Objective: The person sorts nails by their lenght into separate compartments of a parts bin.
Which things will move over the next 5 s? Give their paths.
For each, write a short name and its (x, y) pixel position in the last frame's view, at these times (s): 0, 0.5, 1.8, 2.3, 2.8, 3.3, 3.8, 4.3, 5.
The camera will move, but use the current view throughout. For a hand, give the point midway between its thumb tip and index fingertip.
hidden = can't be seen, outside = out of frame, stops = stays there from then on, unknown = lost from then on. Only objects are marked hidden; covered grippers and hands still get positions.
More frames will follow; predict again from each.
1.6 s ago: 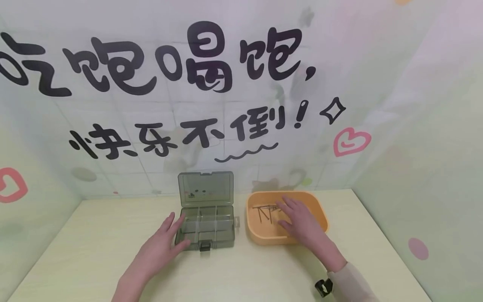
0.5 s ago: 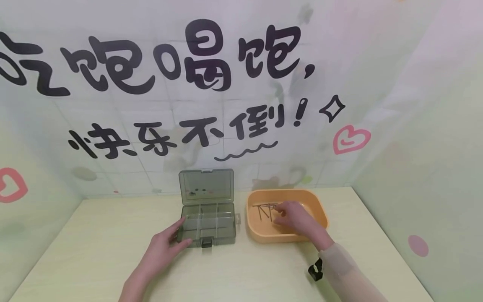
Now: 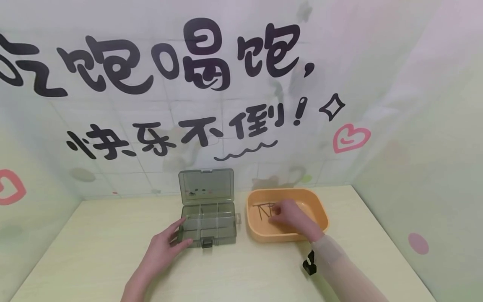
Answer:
thin dark metal nail: (270, 212) (270, 211) (271, 212) (272, 211) (272, 209) (264, 206) (249, 207) (233, 214) (225, 214)
right hand: (267, 219) (264, 217) (271, 214) (270, 216) (269, 213) (261, 209) (246, 212) (231, 217) (222, 220)

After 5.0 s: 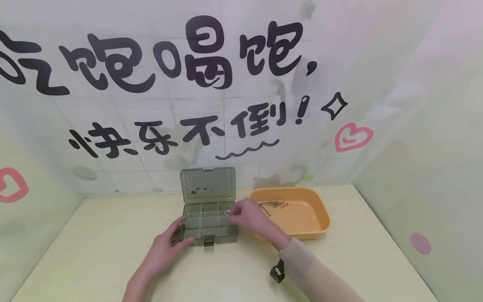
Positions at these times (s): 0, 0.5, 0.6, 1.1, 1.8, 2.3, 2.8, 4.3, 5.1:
thin dark metal nail: (226, 213) (224, 232) stops
right hand: (224, 219) (222, 214) (224, 213) (240, 203) (259, 200) (262, 209) (259, 212) (264, 208) (263, 211)

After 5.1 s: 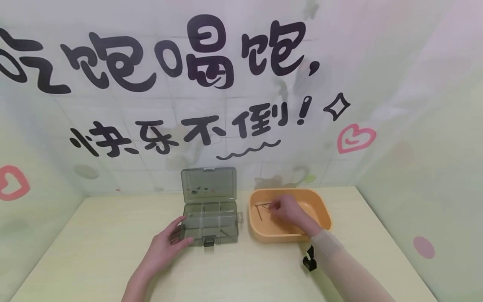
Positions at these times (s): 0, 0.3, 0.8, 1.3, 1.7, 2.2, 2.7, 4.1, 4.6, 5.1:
thin dark metal nail: (266, 208) (268, 208) (268, 211) (258, 208) (242, 216) (231, 219) (228, 218) (226, 231) stops
right hand: (264, 212) (265, 212) (264, 212) (255, 213) (241, 219) (229, 224) (225, 223) (241, 205) (255, 201) (263, 201)

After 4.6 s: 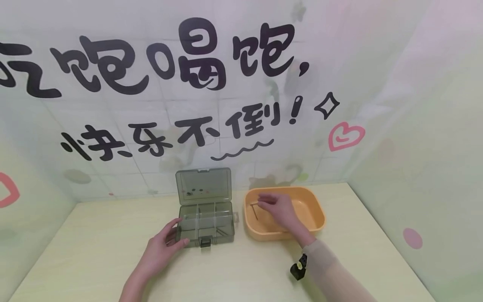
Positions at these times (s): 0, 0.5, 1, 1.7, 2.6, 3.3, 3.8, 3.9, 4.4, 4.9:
right hand: (250, 200) (258, 200) (252, 210) (244, 212) (245, 213) (250, 215) (247, 217) (248, 216) (246, 209) (250, 206)

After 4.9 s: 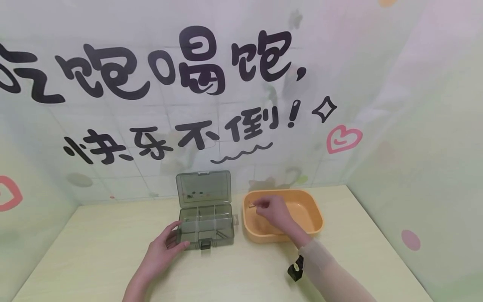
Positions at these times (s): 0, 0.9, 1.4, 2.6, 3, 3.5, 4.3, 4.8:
thin dark metal nail: (255, 209) (234, 215) (223, 218) (221, 233) stops
right hand: (249, 208) (231, 217) (221, 220) (219, 220) (222, 217) (234, 209) (250, 202) (251, 203)

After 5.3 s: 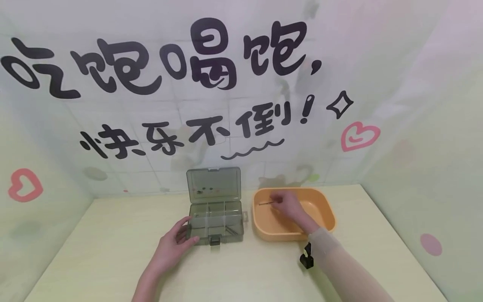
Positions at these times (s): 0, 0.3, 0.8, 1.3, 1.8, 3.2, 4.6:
thin dark metal nail: (265, 203) (265, 204) (265, 203) (265, 208) (264, 207) (265, 207) (234, 211)
right hand: (264, 201) (265, 201) (261, 202) (259, 207) (259, 207) (260, 207) (229, 213)

